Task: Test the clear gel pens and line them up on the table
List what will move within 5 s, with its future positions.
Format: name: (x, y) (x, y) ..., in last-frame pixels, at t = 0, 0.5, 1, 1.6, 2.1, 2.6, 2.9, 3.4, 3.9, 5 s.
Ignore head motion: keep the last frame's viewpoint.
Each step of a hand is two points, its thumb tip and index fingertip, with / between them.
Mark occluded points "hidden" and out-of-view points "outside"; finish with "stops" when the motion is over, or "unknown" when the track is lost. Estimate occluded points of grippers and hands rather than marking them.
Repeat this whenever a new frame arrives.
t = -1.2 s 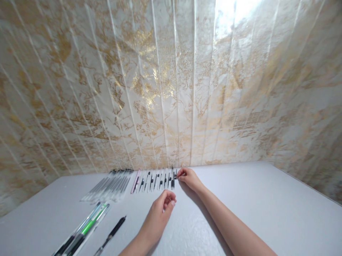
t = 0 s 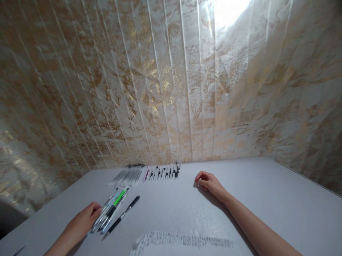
clear gel pen with black grip: (133, 197) (164, 190) (181, 183) (183, 178) (181, 177) (184, 179) (184, 177) (204, 164) (181, 168) (172, 158)
thin black ink refill: hidden hidden hidden hidden hidden hidden hidden (177, 176) (184, 188) (184, 170)
right hand: (199, 183)/(197, 181) (186, 185)/(185, 185) (191, 174)/(192, 181) (193, 172)/(193, 174) (191, 177)/(195, 186) (189, 182)/(194, 193) (190, 183)/(194, 190) (209, 163)/(214, 171) (182, 166)/(185, 167) (192, 174)/(186, 174)

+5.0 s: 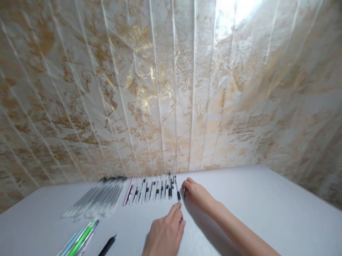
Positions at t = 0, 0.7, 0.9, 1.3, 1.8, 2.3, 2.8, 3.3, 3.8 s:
thin black ink refill: (185, 193) (177, 185) stops
left hand: (179, 220)/(183, 220) (175, 202)/(175, 218) (168, 194)/(170, 212) (170, 195)/(178, 213) (174, 206)/(178, 203) (164, 194)/(165, 184) (168, 201)/(167, 186) (169, 206)/(168, 187) (169, 206)/(168, 188)
right hand: (191, 192)/(183, 190) (187, 190)/(177, 183) (171, 206)/(167, 198) (180, 190)/(181, 190) (186, 187)/(179, 183) (167, 203)/(166, 202) (185, 188)/(186, 192) (184, 186)/(182, 188) (184, 189)/(180, 186)

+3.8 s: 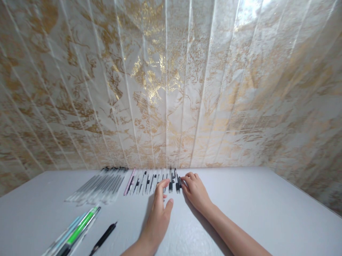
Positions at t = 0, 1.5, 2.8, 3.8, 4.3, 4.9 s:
clear gel pen with black grip: hidden outside (98, 227) (184, 207) (183, 205) (185, 208)
left hand: (169, 199)/(170, 182) (55, 246)/(59, 248) (91, 243)/(94, 244) (171, 219)/(172, 214) (169, 210)/(167, 221) (169, 209)/(167, 219)
right hand: (185, 184)/(181, 180) (190, 183)/(187, 177) (199, 199)/(195, 195) (197, 195)/(195, 204) (198, 199)/(193, 197) (194, 206)/(196, 214)

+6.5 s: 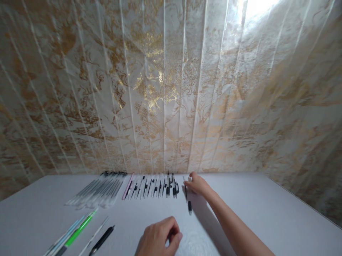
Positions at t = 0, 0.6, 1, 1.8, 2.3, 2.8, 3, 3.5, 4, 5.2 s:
clear gel pen with black grip: (189, 199) (185, 196) (185, 186) (181, 190) (180, 189) stops
thin black ink refill: (186, 191) (179, 190) (179, 190) (192, 197) hidden hidden hidden hidden hidden hidden
left hand: (176, 236)/(176, 239) (175, 237)/(177, 240) (176, 237)/(177, 240) (176, 238)/(178, 241) (175, 238)/(177, 240) (175, 239)/(177, 240) (175, 240)/(178, 241) (175, 238)/(177, 240) (174, 217)/(173, 222) unknown
right hand: (187, 183)/(188, 181) (187, 197)/(186, 185) (185, 185)/(183, 178) (189, 184)/(189, 177) (185, 192)/(182, 181) (183, 200)/(178, 185) (183, 199)/(179, 183) (185, 201)/(179, 182) (187, 195)/(179, 180) (171, 204)/(169, 207)

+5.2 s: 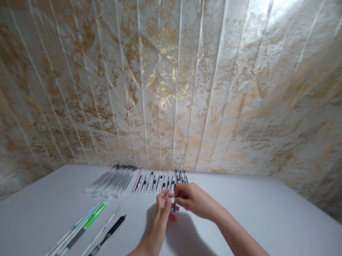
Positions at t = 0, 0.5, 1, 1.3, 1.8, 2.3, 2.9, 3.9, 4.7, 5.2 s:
black retractable pen: (108, 235) (108, 235) (108, 235) (108, 235) (108, 235) (108, 235) (108, 235) (108, 235) (168, 223) (185, 220)
right hand: (180, 200)/(177, 203) (195, 180)/(193, 177) (194, 185)/(192, 181) (194, 182)/(191, 181) (194, 187)/(190, 181) (195, 193)/(189, 184) (189, 196)/(187, 188) (215, 215)/(213, 213) (196, 233)/(187, 223) (194, 213)/(195, 226)

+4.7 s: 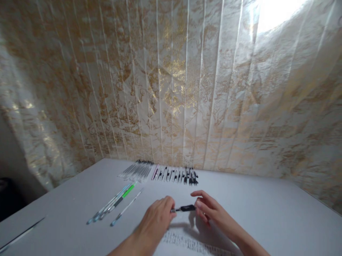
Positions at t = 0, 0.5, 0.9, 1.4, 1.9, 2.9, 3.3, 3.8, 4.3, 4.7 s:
black retractable pen: (180, 209) (195, 210) (192, 209) (190, 212) (190, 212) (192, 207) (193, 213) (194, 226) (198, 203) (199, 205)
left hand: (170, 211)/(173, 212) (186, 200)/(186, 206) (183, 204)/(183, 202) (185, 210)/(187, 207) (189, 197)/(187, 214) (181, 205)/(184, 210) (188, 208)/(191, 211) (196, 208)/(191, 208) (205, 191)/(197, 192) (200, 188)/(199, 189)
right hand: (198, 200)/(193, 199) (199, 194)/(201, 205) (198, 200)/(196, 202) (196, 207)/(193, 206) (198, 202)/(195, 204) (205, 200)/(198, 200) (195, 200)/(195, 201) (195, 207)/(198, 209) (198, 189)/(201, 195) (195, 190)/(194, 193)

